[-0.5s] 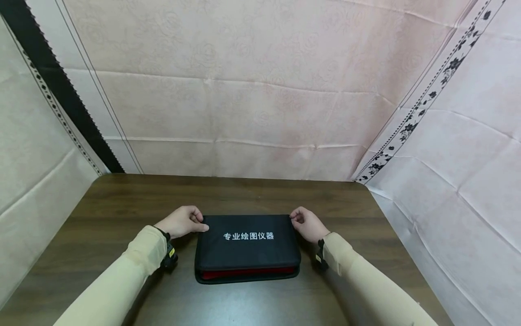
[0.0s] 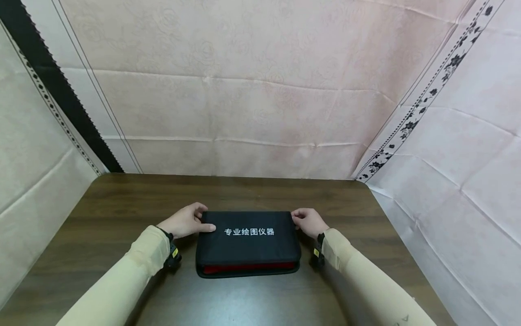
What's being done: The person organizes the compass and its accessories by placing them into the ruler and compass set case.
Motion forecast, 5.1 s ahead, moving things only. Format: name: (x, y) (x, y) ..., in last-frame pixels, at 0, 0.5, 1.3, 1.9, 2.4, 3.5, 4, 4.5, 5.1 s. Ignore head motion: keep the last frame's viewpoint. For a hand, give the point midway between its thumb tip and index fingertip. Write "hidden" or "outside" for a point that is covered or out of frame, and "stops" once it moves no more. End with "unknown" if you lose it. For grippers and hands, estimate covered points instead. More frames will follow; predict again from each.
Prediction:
black zippered drawing set case: (248, 242) (247, 237) (247, 238) (248, 237) (248, 237) (247, 238) (249, 229) stops
right hand: (289, 218) (287, 213) (288, 214) (286, 213) (288, 214) (294, 237) (294, 228) (295, 234) (295, 253)

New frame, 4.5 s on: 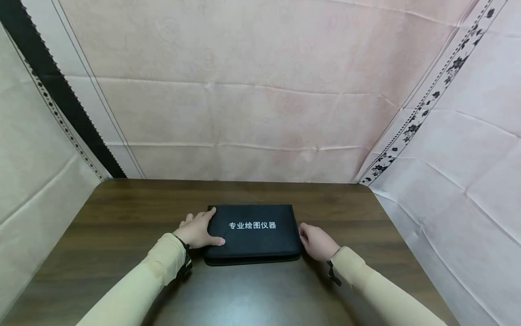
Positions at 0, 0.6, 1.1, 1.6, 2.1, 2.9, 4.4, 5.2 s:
left hand: (218, 225) (218, 225) (217, 225) (218, 225) (218, 225) (217, 224) (222, 243) (206, 250)
right hand: (298, 238) (298, 258) (282, 265) (257, 266) (237, 267) (234, 262) (283, 217) (283, 218)

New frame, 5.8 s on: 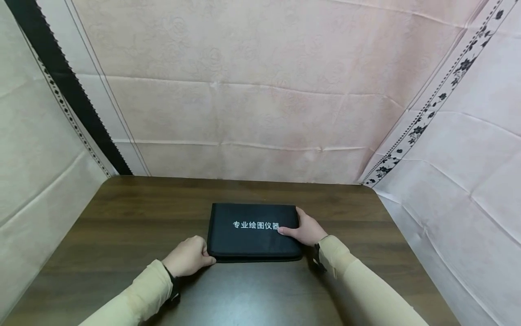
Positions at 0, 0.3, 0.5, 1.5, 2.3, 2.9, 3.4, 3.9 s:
left hand: (207, 263) (203, 264) (200, 262) (211, 261) (211, 259) (202, 250) (203, 249) (203, 245)

